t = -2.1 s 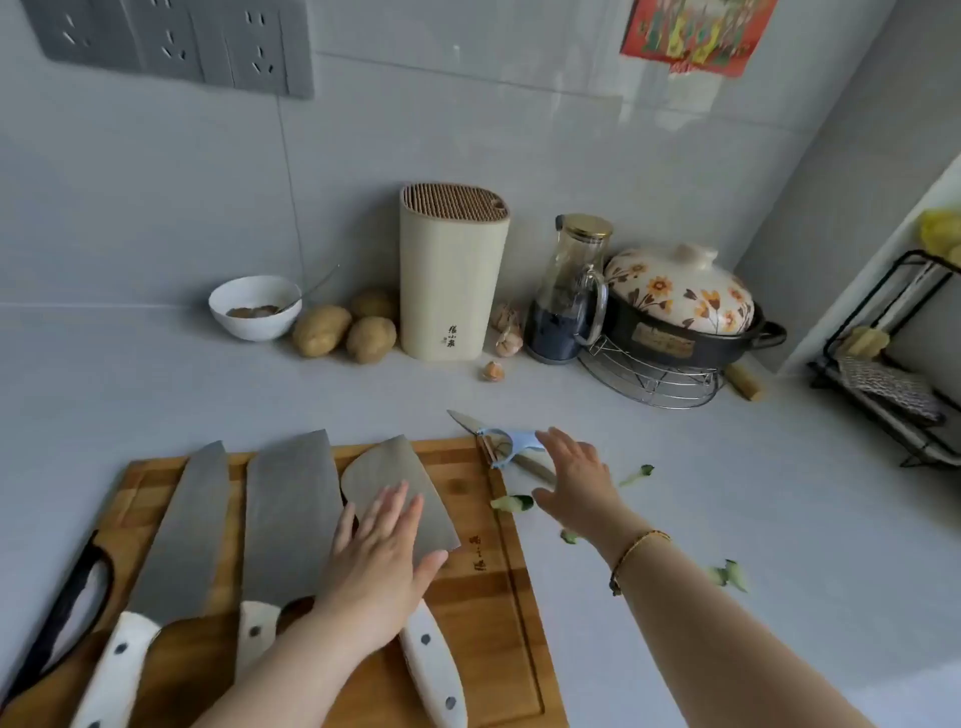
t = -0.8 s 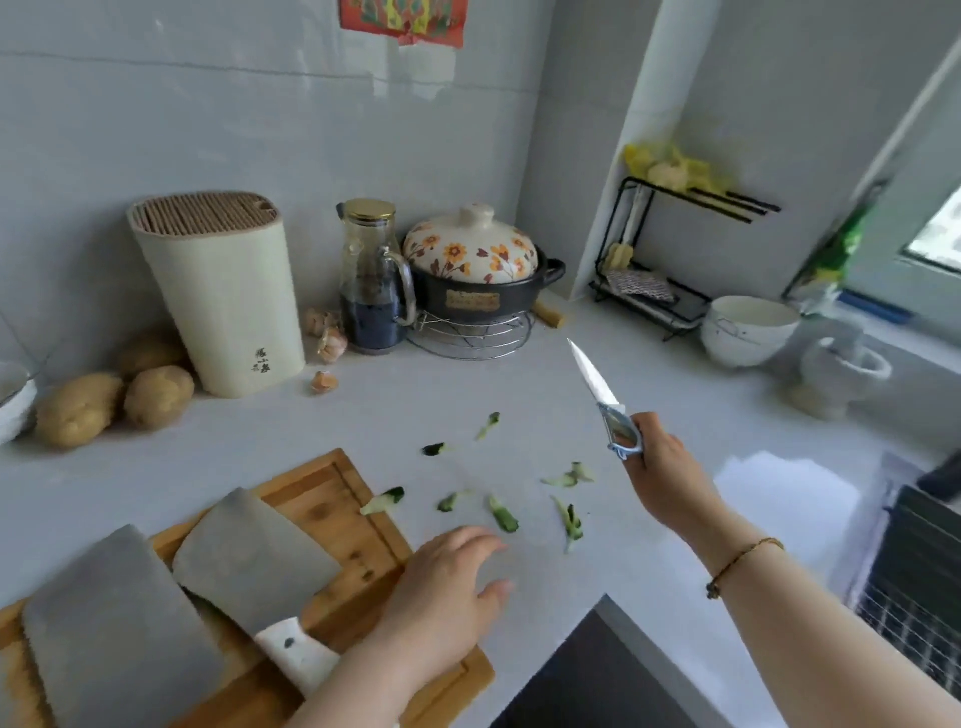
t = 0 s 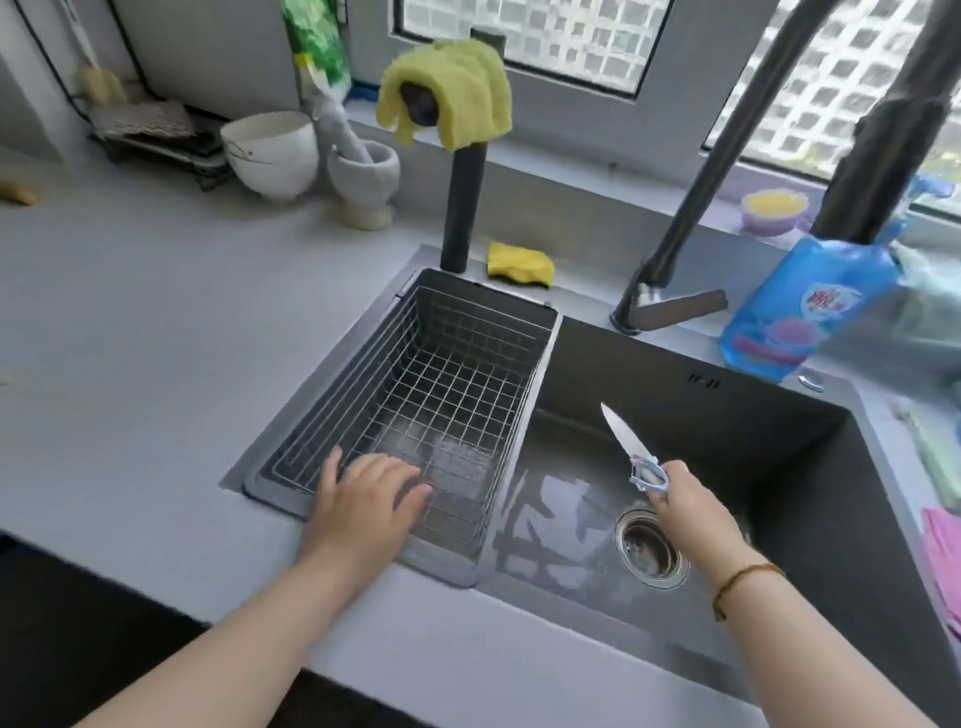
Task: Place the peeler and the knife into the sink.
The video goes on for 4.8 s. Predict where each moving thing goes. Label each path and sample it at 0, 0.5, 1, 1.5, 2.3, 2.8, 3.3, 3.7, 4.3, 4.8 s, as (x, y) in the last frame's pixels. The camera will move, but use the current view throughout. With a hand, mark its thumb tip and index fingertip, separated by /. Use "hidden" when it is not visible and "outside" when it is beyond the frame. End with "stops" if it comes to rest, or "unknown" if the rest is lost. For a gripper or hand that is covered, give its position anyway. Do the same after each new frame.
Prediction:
light blue peeler: (649, 476) (556, 462) (579, 456) (586, 449) hidden hidden hidden hidden hidden (598, 459)
small paring knife: (631, 441) (538, 442) (558, 469) stops
short curved cleaver with white handle: outside outside outside outside outside outside outside outside (582, 416) (580, 481)
left hand: (435, 483)/(423, 453) (425, 457)/(400, 475) (405, 482)/(391, 482) (406, 481)/(392, 486) outside unknown
right hand: (651, 480)/(656, 486) (573, 457)/(568, 451) (597, 463)/(603, 452) (607, 454)/(611, 440) outside outside outside outside (614, 499)/(619, 468) (618, 531)/(619, 517)

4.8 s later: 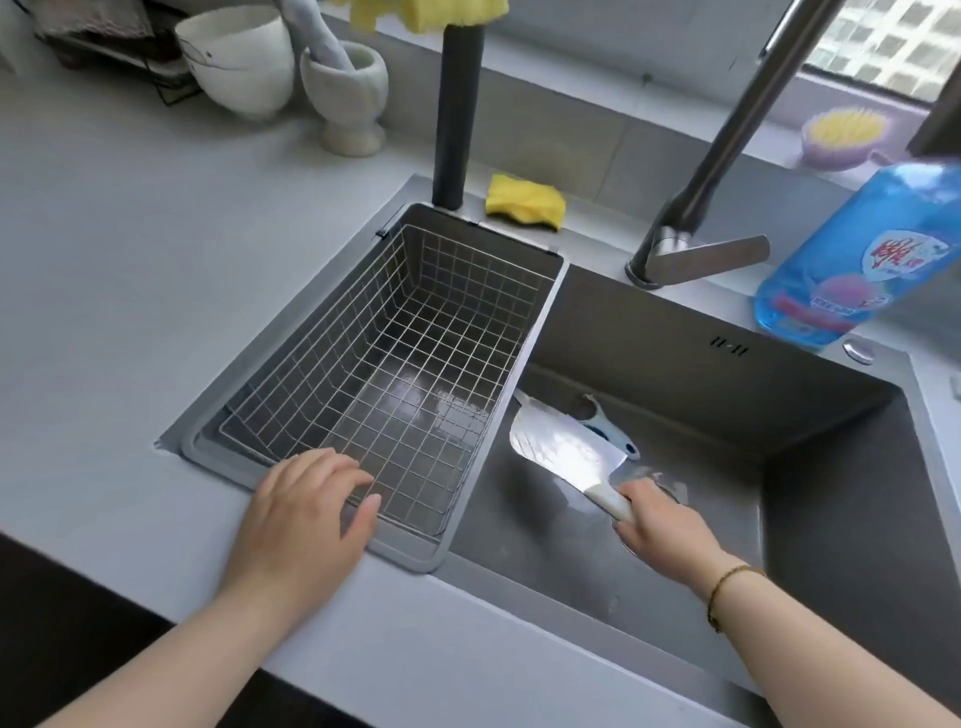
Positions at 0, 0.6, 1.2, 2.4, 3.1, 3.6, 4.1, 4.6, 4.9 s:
short curved cleaver with white handle: (574, 455) (518, 471) (526, 475) stops
large rectangular cleaver with white handle: hidden hidden hidden outside outside (5, 353) (641, 448) (566, 524) (520, 534)
left hand: (372, 495)/(367, 497) (371, 491)/(363, 489) (367, 509)/(375, 478) unknown
right hand: (610, 513)/(614, 497) (560, 521)/(560, 495) (565, 534)/(564, 493) unknown

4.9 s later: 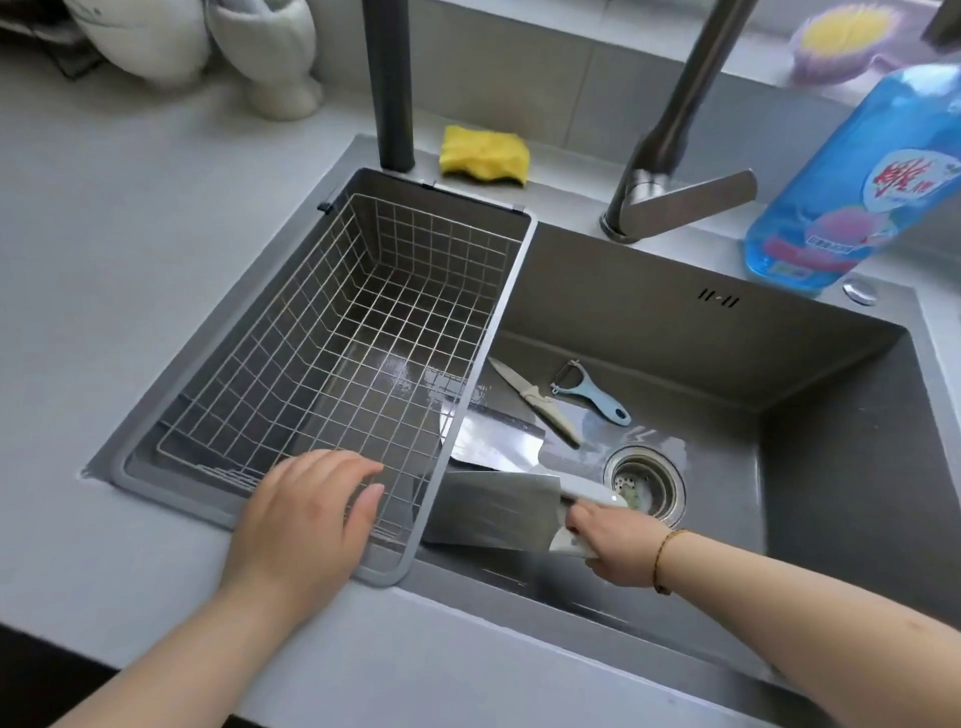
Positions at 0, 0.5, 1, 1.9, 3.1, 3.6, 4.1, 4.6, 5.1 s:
chef's knife with white handle: hidden hidden hidden hidden hidden outside (611, 425) (700, 442) (667, 461)
right hand: (585, 550)/(574, 523) (573, 556)/(558, 528) (567, 560)/(568, 526) unknown

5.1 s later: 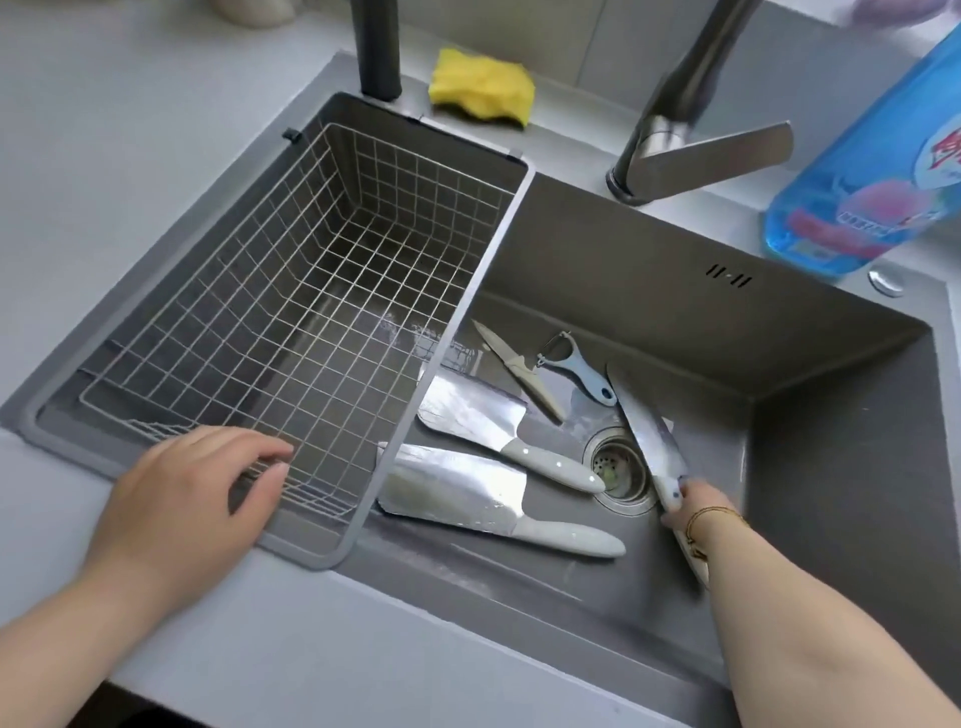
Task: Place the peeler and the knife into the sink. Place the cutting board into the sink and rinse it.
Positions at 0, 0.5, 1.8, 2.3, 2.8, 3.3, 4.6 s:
right hand: (661, 515)/(677, 495) (673, 505)/(688, 484) outside outside outside outside unknown

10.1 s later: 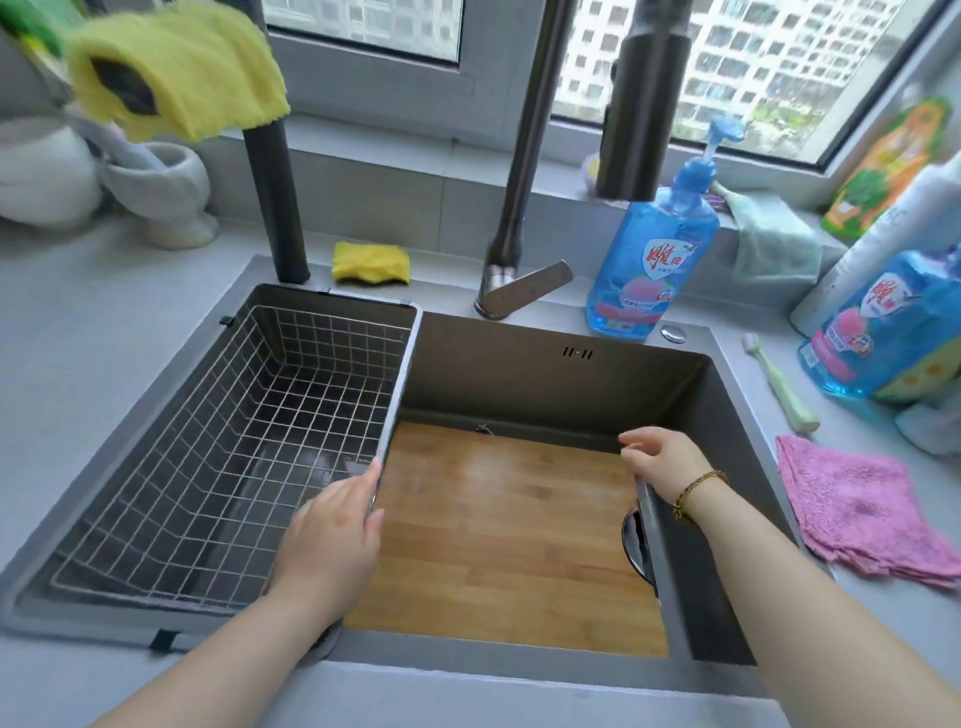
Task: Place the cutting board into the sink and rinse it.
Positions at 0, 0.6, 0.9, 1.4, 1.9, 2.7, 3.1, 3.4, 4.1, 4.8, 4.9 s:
yellow sponge: (371, 263) (371, 263) (371, 263) (371, 263) (371, 263) (371, 263) (371, 263) (379, 259) (459, 395) (548, 447) (543, 445)
left hand: (378, 491)/(376, 435) (414, 387)/(402, 338) (410, 373)/(410, 334) (407, 375)/(409, 336) (408, 373)/(409, 335) (422, 351)/(410, 331) (368, 272)/(367, 235) (351, 253)/(361, 256) (424, 368)/(423, 388) (556, 441)/(549, 407) (554, 434)/(544, 410)
right hand: (622, 449)/(614, 435) (564, 305)/(582, 271) (550, 276)/(555, 277) (548, 277)/(554, 279) (548, 276)/(549, 276) (545, 283)/(560, 271) (580, 328)/(596, 317) (609, 352)/(611, 351) (549, 422)/(522, 430) (551, 441)/(591, 410) (550, 436)/(574, 413)

